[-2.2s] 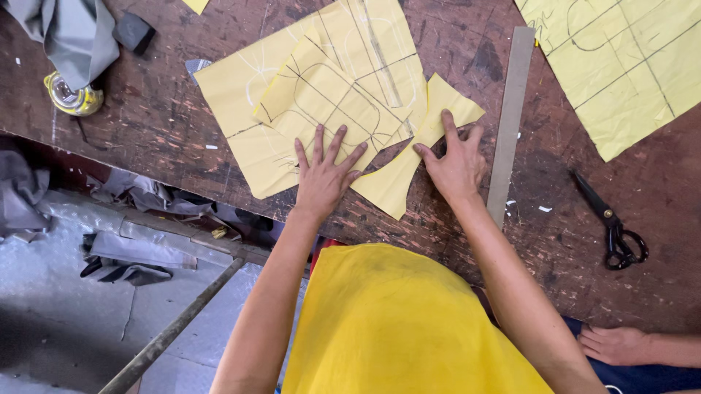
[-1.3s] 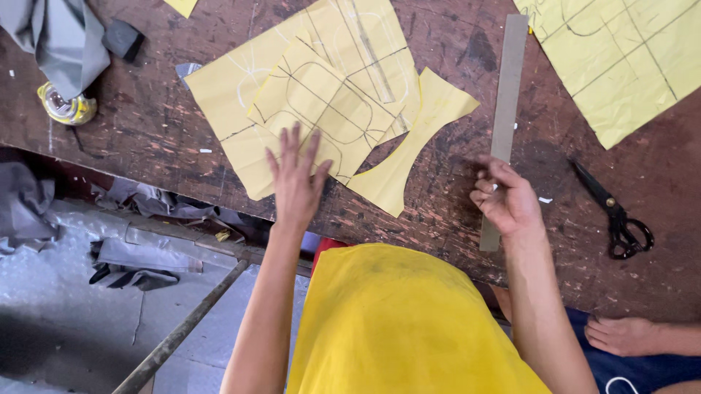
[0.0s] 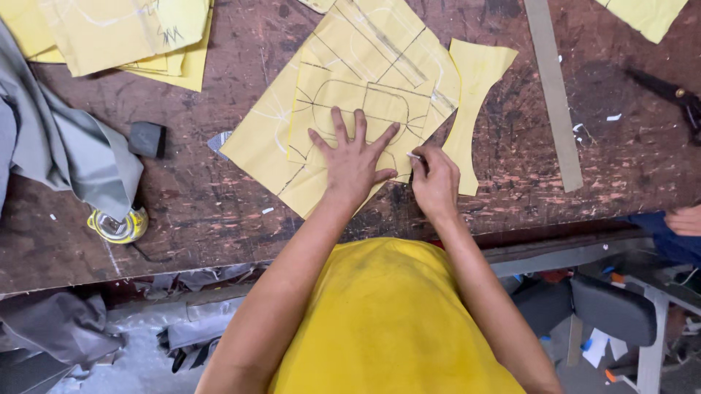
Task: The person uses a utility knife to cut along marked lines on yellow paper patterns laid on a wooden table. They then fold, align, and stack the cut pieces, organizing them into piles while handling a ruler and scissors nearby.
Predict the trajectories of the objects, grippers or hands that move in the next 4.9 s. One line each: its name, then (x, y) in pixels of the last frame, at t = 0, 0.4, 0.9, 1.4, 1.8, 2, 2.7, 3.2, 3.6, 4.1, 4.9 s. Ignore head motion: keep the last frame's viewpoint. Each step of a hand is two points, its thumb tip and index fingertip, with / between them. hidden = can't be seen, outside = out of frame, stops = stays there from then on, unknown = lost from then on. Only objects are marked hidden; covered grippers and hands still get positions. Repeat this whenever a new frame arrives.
hourglass-shaped yellow paper cutout: (467, 115) (467, 115) (467, 115) (467, 115) (467, 115) (467, 115) (489, 103) (488, 106) (489, 109) (506, 101) (484, 97)
small yellow pattern sheet with oval drawing: (359, 120) (366, 120) (366, 120) (366, 120) (366, 120) (366, 120) (373, 110) (371, 109) (366, 112) (377, 99) (351, 98)
large yellow envelope with markings: (342, 104) (342, 104) (342, 104) (342, 104) (342, 104) (342, 104) (342, 104) (342, 104) (342, 104) (342, 104) (364, 99)
small silver blade: (414, 156) (430, 150) (320, 150) (309, 163) (459, 165) (518, 183) (590, 113) stops
left hand: (393, 177)/(397, 122) (388, 161)/(382, 113) (299, 159)/(299, 122) (295, 161)/(297, 122) (278, 133)/(264, 100) (303, 124)/(285, 92) (316, 115)/(301, 100) (322, 130)/(302, 106) (310, 123)/(293, 88) (280, 95)/(259, 61) (306, 67)/(292, 38)
right hand: (414, 157)/(416, 150) (433, 155)/(435, 148) (321, 156)/(318, 148) (311, 167)/(308, 163) (460, 161)/(456, 160) (530, 154)/(512, 160) (470, 132)/(502, 96) (470, 137)/(496, 98) (475, 133)/(499, 101) (482, 132)/(518, 106) (458, 128)/(505, 108)

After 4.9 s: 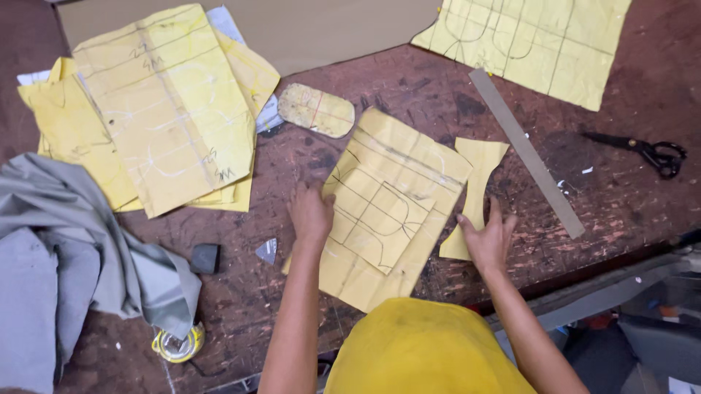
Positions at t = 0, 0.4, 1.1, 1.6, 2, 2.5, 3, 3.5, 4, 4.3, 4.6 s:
hourglass-shaped yellow paper cutout: (475, 197) (475, 197) (479, 184) (447, 202) (520, 231) (586, 213) (581, 220) (601, 229) stops
small yellow pattern sheet with oval drawing: (370, 212) (330, 119) (342, 157) (350, 166) stops
large yellow envelope with markings: (380, 210) (344, 109) (347, 153) (344, 160) stops
left hand: (334, 197)/(321, 179) (287, 119)/(271, 100) (289, 175)/(266, 152) (451, 201)/(443, 183) (492, 188)/(470, 161) (517, 231)/(496, 215) (571, 245)/(552, 224) (588, 220)/(576, 195) (568, 186)/(559, 188) (526, 206)/(517, 201) (472, 314)/(453, 313)
right hand: (461, 222)/(495, 201) (468, 217)/(480, 198) (483, 205)/(491, 187) (466, 240)/(492, 209) (550, 263)/(544, 254) (632, 184)/(630, 165) (620, 232)/(605, 210) (597, 192)/(595, 186) (602, 185)/(598, 179) (588, 195)/(581, 186) (576, 188)/(576, 186)

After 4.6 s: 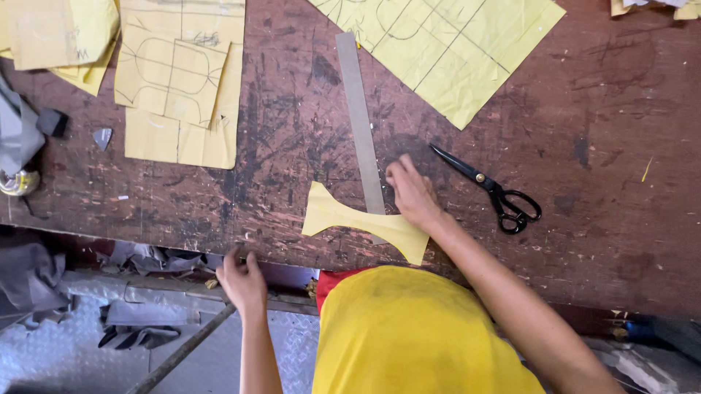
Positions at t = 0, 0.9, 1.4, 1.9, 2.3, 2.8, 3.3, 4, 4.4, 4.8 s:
white printed paper strip: hidden hidden outside (628, 43) (407, 213) (348, 242) (350, 238) (401, 257) stops
left hand: (251, 257)/(238, 250) (321, 251)/(315, 241) (350, 216)/(338, 199) (381, 214)/(352, 179) (403, 200)/(371, 159) (309, 227)/(279, 198) (355, 240)/(306, 212) (412, 205)/(391, 172) (447, 186)/(456, 153) (471, 237)/(473, 218)
right hand: (391, 179)/(392, 177) (568, 112)/(578, 109) outside (614, 48)/(622, 33) (428, 249)/(429, 227) (400, 245)/(399, 235) (395, 241)/(404, 227) (496, 232)/(501, 224) (697, 78)/outside outside

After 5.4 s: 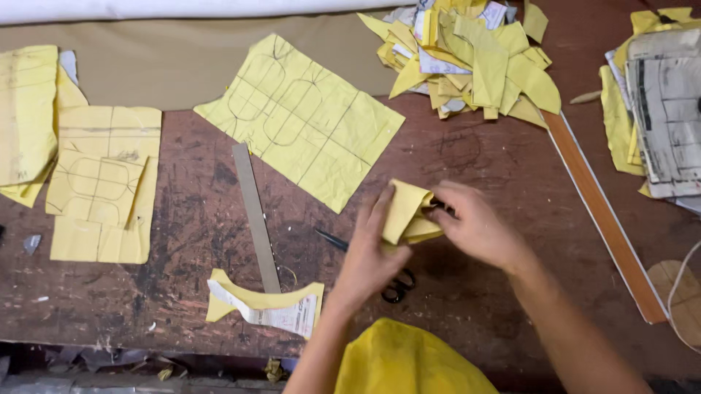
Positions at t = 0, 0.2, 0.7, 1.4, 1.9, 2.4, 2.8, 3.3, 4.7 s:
small yellow pattern sheet with oval drawing: (96, 188) (96, 188) (96, 188) (96, 188) (96, 188) (96, 188) (96, 188) (89, 165) outside
large yellow envelope with markings: (106, 183) (106, 183) (106, 183) (106, 183) (106, 183) (106, 183) (111, 180) (74, 160) outside
yellow paper strip marked 25 SM: (407, 213) (406, 250) (316, 296) (288, 376) (174, 389) (3, 276) outside outside outside
left hand: (408, 245)/(389, 187) (368, 264)/(371, 246) (276, 263)/(277, 256) (340, 288)/(329, 266) (208, 299)/(205, 288) (74, 219)/(78, 219) (77, 178)/(36, 169) (62, 156)/(52, 147) (116, 158)/(75, 148)
right hand: (428, 211)/(424, 196) (442, 239)/(443, 232) (411, 264)/(411, 261) (355, 255)/(344, 225) (339, 317)/(334, 313) (207, 249)/(207, 244) (207, 226)/(203, 214) (207, 220)/(203, 209) (209, 218)/(205, 207)

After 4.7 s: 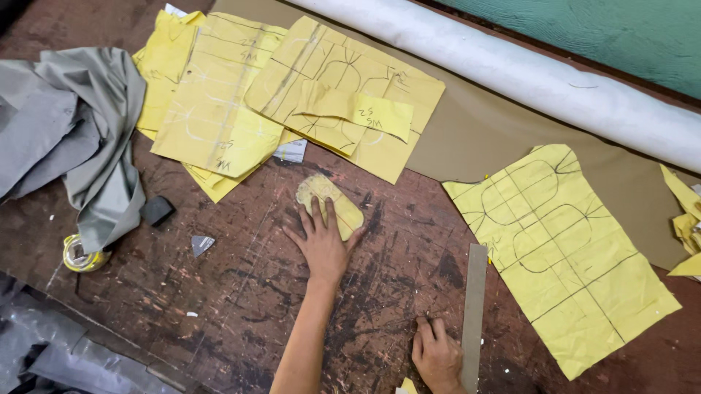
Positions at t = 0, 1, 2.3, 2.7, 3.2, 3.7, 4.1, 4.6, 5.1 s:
hourglass-shaped yellow paper cutout: (407, 387) (407, 387) (407, 387) (407, 387) (407, 387) (407, 387) (407, 387) (407, 387) outside
oval yellow template: (330, 206) (432, 292) (600, 182) (547, 179) (528, 159) (528, 159) (539, 187) (574, 204) (574, 204)
large bright yellow sheet with two oval drawings: (556, 252) (556, 252) (584, 251) (551, 229) (378, 48) (322, 81) (343, 122) stops
small blue-grey triangular piece: (202, 244) (202, 244) (248, 249) (253, 247) (262, 243) (258, 229) (408, 235) outside outside
left hand: (357, 223)/(322, 194) (413, 257)/(413, 253) (251, 237)/(246, 238) (286, 242)/(282, 238) (277, 245)/(270, 233) (276, 239)/(265, 228) (394, 233)/(392, 225) (500, 231)/(504, 213) outside
right hand: (418, 326)/(418, 313) (455, 303)/(450, 293) (550, 283)/(592, 265) (568, 243)/(576, 240) (368, 120)/(368, 114) (342, 134)/(346, 111) (531, 206)/(568, 201) (557, 295)/(564, 289) outside

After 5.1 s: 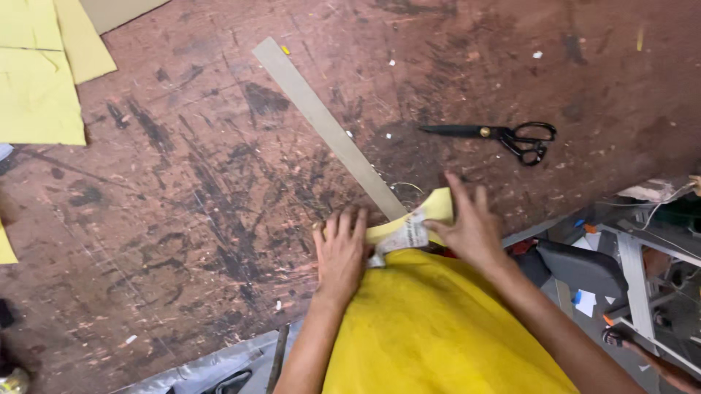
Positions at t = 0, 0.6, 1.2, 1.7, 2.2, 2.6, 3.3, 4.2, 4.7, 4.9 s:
hourglass-shaped yellow paper cutout: (392, 228) (389, 218) (368, 217) (368, 217) (368, 217) (368, 217) (368, 217) (368, 217) hidden hidden
white printed paper strip: (399, 239) (404, 225) (417, 241) (420, 200) (457, 193) stops
curved yellow paper piece with lettering: hidden hidden hidden outside outside outside (404, 112) outside stops
left hand: (370, 244)/(362, 207) (367, 258)/(360, 215) (363, 218)/(362, 191) (441, 193)/(450, 171) (438, 183)/(440, 166) (604, 78)/(561, 45) (416, 116)/(394, 105) (106, 65)/(77, 55) (274, 39)/(259, 21) (268, 41)/(250, 21)
right hand: (429, 223)/(453, 172) (434, 191)/(437, 167) (572, 123)/(567, 110) outside outside (659, 7)/outside (541, 78)/(537, 65) (449, 57)/(450, 47) outside outside

